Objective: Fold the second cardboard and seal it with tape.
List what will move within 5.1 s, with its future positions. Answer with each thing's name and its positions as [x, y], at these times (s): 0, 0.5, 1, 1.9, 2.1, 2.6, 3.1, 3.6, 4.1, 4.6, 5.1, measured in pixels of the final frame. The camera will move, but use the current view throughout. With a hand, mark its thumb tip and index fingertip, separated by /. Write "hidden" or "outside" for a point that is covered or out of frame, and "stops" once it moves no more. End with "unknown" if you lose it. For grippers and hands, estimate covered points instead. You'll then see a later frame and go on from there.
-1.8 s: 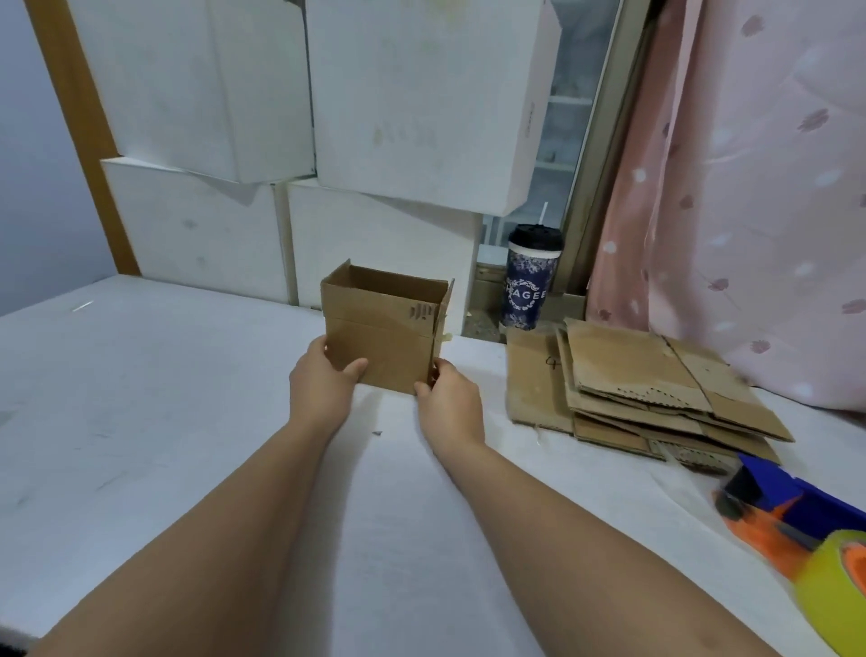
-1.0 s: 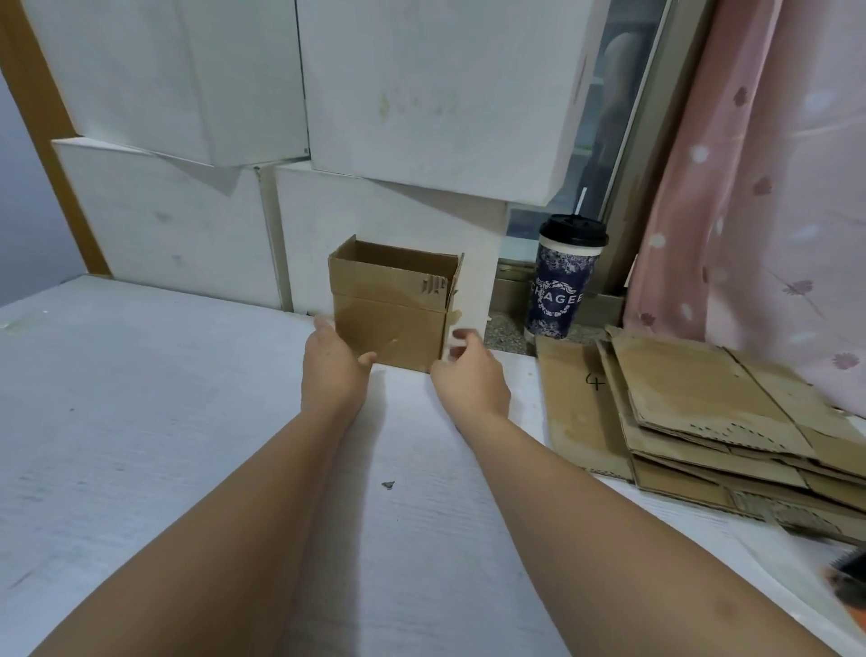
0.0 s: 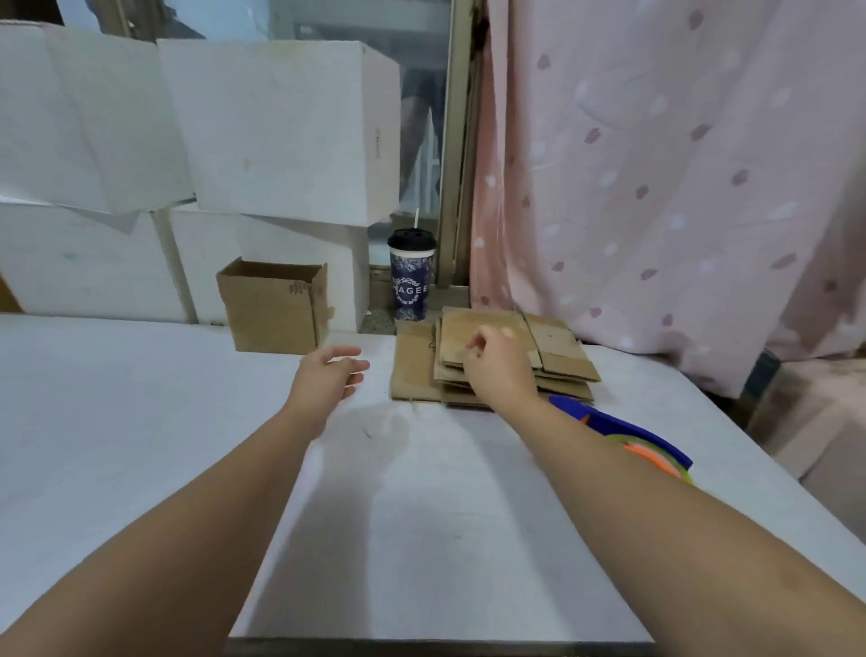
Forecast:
folding brown cardboard carton: [521, 341] [504, 340] [491, 314] [452, 434] [448, 442] [444, 452] [435, 387] [432, 369] [442, 441] [448, 462] [446, 476]
left hand: [352, 363]/[361, 352] [447, 345]/[453, 342] [431, 332]/[428, 312] [393, 407]/[400, 364] [377, 402]/[427, 414] [377, 386]/[405, 372] [360, 353]/[320, 312] [362, 400]/[381, 397] [383, 504]/[374, 442] [403, 469]/[370, 382] [369, 469]/[357, 407]
right hand: [475, 350]/[467, 351] [580, 360]/[570, 359] [580, 337]/[585, 317] [524, 367]/[514, 346] [504, 386]/[497, 346] [506, 365]/[504, 379] [501, 364]/[498, 367] [447, 457]/[468, 382] [470, 520]/[516, 396] [494, 539]/[507, 417] [525, 451]/[493, 414]

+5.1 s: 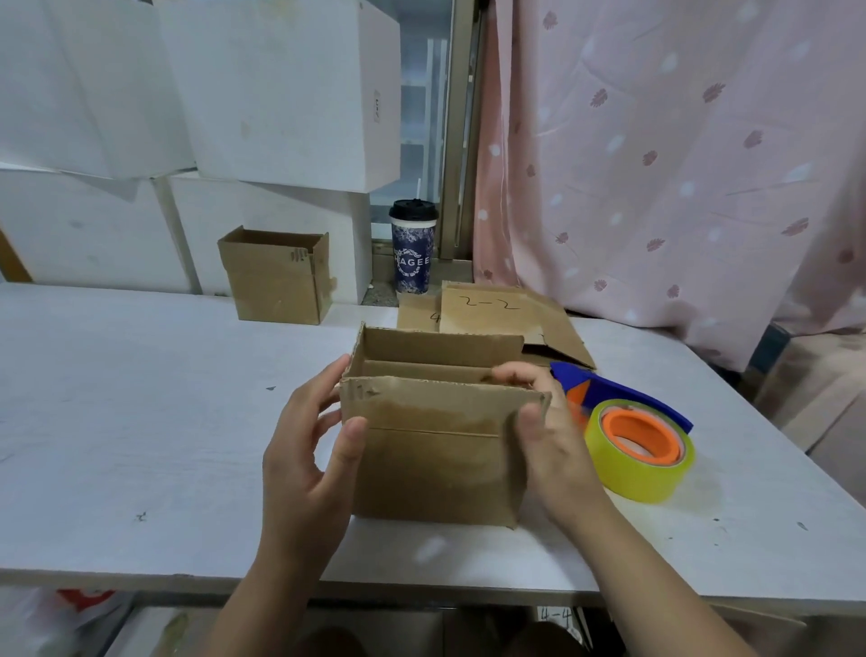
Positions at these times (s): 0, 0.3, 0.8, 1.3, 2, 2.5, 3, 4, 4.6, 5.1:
folding brown cardboard carton: [438, 431] [439, 432] [432, 435] [440, 448] [460, 445] [462, 430] [462, 430] [414, 435] stops
blue and orange tape dispenser with yellow roll: [631, 433] [631, 433] [631, 433] [631, 433] [616, 430] [596, 359] [529, 282] [458, 294] [445, 293] [447, 294]
left hand: [356, 410]/[346, 354] [347, 400]/[372, 370] [374, 386]/[377, 396] [399, 401]/[399, 360] [476, 417]/[443, 399] [481, 414]/[447, 404] [452, 374]/[459, 370] [435, 262]/[412, 276] [349, 311]/[358, 307] [333, 332]/[331, 336]
right hand: [512, 395]/[484, 366] [503, 377]/[470, 365] [498, 408]/[510, 343] [494, 409]/[485, 358] [627, 413]/[615, 400] [590, 379]/[576, 378] [527, 300]/[529, 295] [473, 327]/[498, 258] [468, 326]/[491, 238] [458, 319]/[477, 287]

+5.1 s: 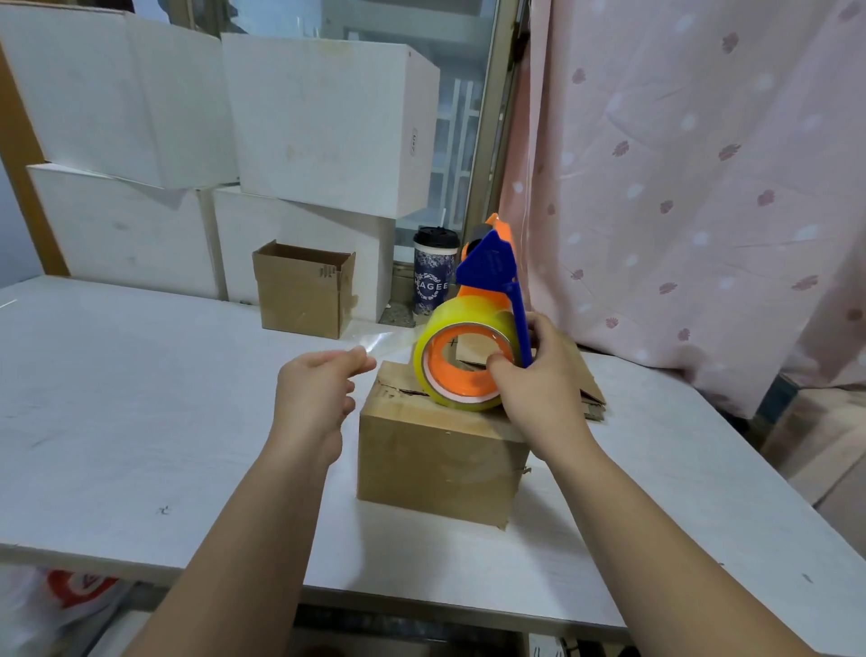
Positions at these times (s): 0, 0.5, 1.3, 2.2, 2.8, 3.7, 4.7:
folding brown cardboard carton: [441, 447] [441, 447] [441, 447] [440, 454] [454, 451] [463, 454] [470, 453]
blue and orange tape dispenser with yellow roll: [474, 321] [464, 323] [453, 328] [448, 329] [448, 327] [492, 332] [515, 344]
left hand: [360, 348]/[357, 351] [345, 362]/[315, 346] [356, 382]/[338, 358] [391, 387]/[362, 346] [418, 396]/[403, 357] [418, 396]/[404, 357] [416, 398]/[410, 362]
right hand: [480, 345]/[502, 317] [471, 343]/[501, 310] [470, 349]/[499, 303] [470, 354]/[491, 298] [485, 353]/[476, 274] [509, 375]/[523, 311] [573, 357]/[546, 298]

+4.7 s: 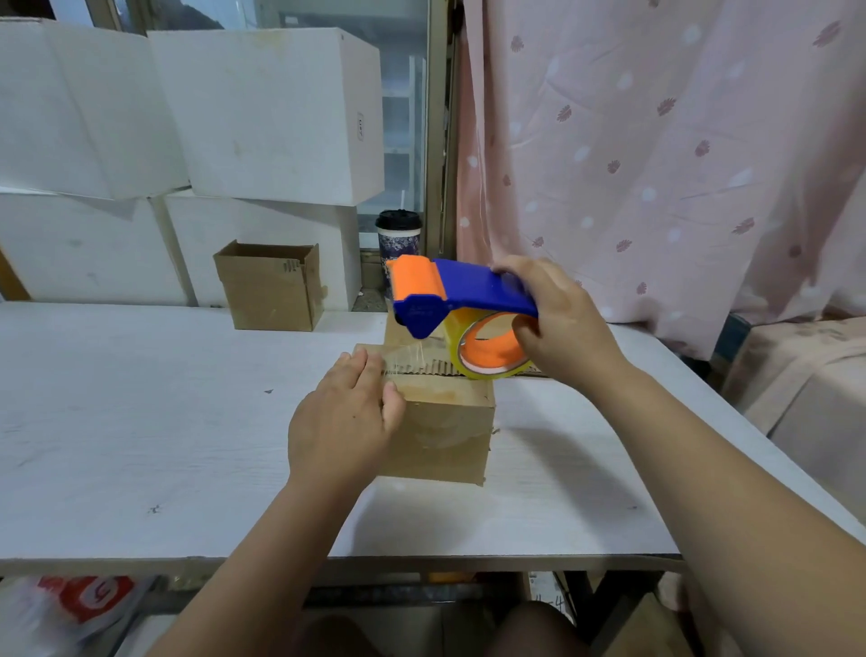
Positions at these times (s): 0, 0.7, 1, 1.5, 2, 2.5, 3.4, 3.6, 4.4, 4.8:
folding brown cardboard carton: [430, 417] [434, 417] [435, 418] [433, 418] [438, 416] [436, 414] [439, 415] [439, 416] [385, 405] [362, 404]
blue and orange tape dispenser with yellow roll: [467, 314] [493, 299] [502, 296] [488, 303] [523, 319] [538, 342] [542, 355] [541, 371] [497, 373] [489, 369]
left hand: [384, 376]/[376, 343] [388, 377]/[381, 348] [396, 380]/[389, 346] [400, 381]/[393, 347] [399, 382]/[394, 344] [397, 379]/[400, 345] [396, 380]/[400, 346] [397, 379]/[383, 351] [472, 399]/[445, 347] [445, 398]/[425, 346]
right hand: [526, 320]/[494, 268] [520, 338]/[524, 279] [514, 332]/[535, 284] [521, 330]/[516, 274] [562, 348]/[555, 293] [570, 376]/[565, 320] [575, 381]/[570, 330] [567, 403]/[568, 351] [520, 400]/[523, 344] [507, 393]/[523, 327]

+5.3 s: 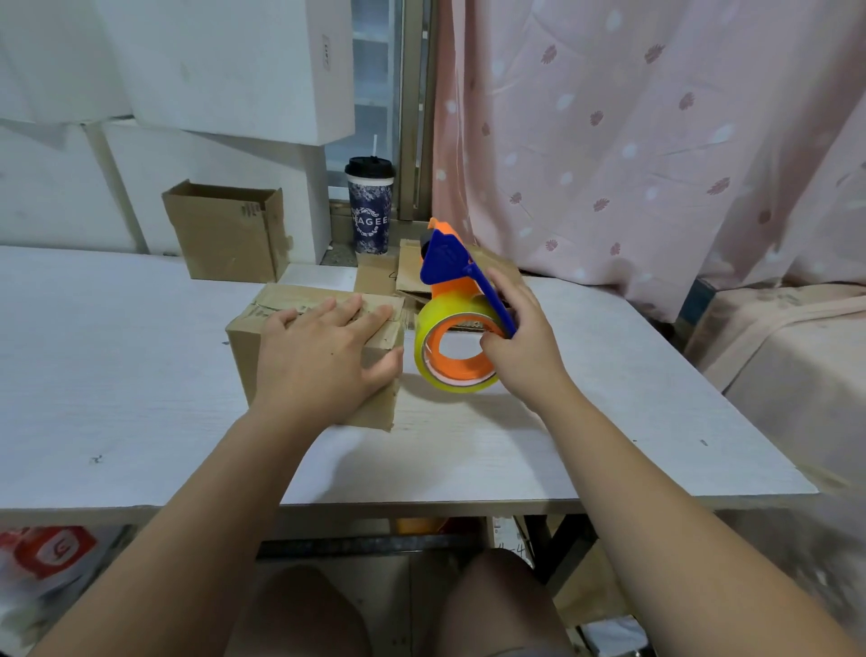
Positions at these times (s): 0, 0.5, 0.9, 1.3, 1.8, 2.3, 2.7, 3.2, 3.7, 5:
folding brown cardboard carton: [317, 352] [291, 349] [274, 344] [258, 339] [243, 334] [246, 331] [252, 327] [257, 322] stops
blue and orange tape dispenser with yellow roll: [457, 312] [460, 312] [458, 316] [449, 346] [447, 345] [437, 319] [444, 347] [467, 397] [481, 376] [480, 349]
left hand: [398, 344]/[389, 296] [368, 338]/[366, 294] [349, 331]/[347, 294] [331, 324]/[330, 290] [360, 345]/[341, 280] [351, 354]/[347, 301] [370, 368]/[353, 339] [376, 387]/[345, 374] [373, 353]/[350, 367] [361, 338]/[355, 348]
right hand: [479, 340]/[481, 265] [483, 346]/[476, 296] [476, 342]/[474, 287] [487, 362]/[449, 287] [486, 329]/[419, 282] [433, 280]/[383, 281] [462, 319]/[410, 327] [488, 395]/[466, 402] [495, 399]/[478, 397] [497, 365]/[485, 355]

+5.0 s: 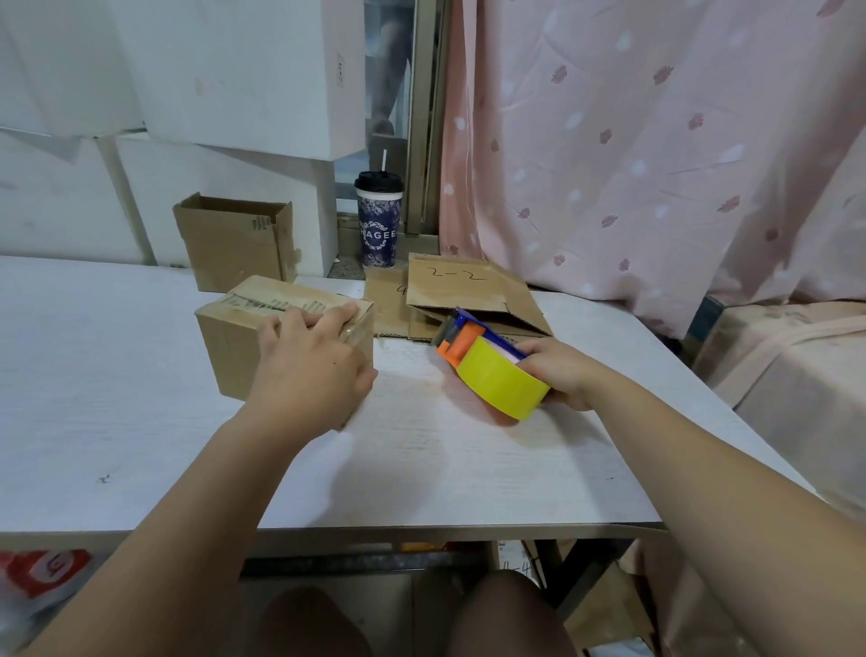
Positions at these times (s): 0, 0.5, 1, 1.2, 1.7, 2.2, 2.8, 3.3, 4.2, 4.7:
folding brown cardboard carton: [281, 345] [360, 377] [397, 360] [395, 355] [358, 369] stops
blue and orange tape dispenser with yellow roll: [492, 366] [514, 335] [481, 270] [476, 241] [442, 257] [426, 266] [406, 256] [417, 255] [397, 257] [404, 256]
left hand: [375, 355]/[367, 365] [371, 364]/[401, 353] [381, 349]/[407, 335] [384, 345]/[405, 335] [432, 236]/[414, 231] [367, 279]/[369, 267] [334, 325]/[346, 321] [323, 336]/[342, 333] [319, 339]/[331, 340] [316, 338]/[332, 342]
right hand: [509, 382]/[498, 372] [496, 336]/[485, 333] [489, 279]/[503, 250] [484, 247]/[495, 229] [461, 273]/[473, 215] [445, 279]/[455, 212] [417, 292]/[447, 232] [422, 283]/[439, 247] [408, 287]/[433, 253] [417, 276]/[436, 257]

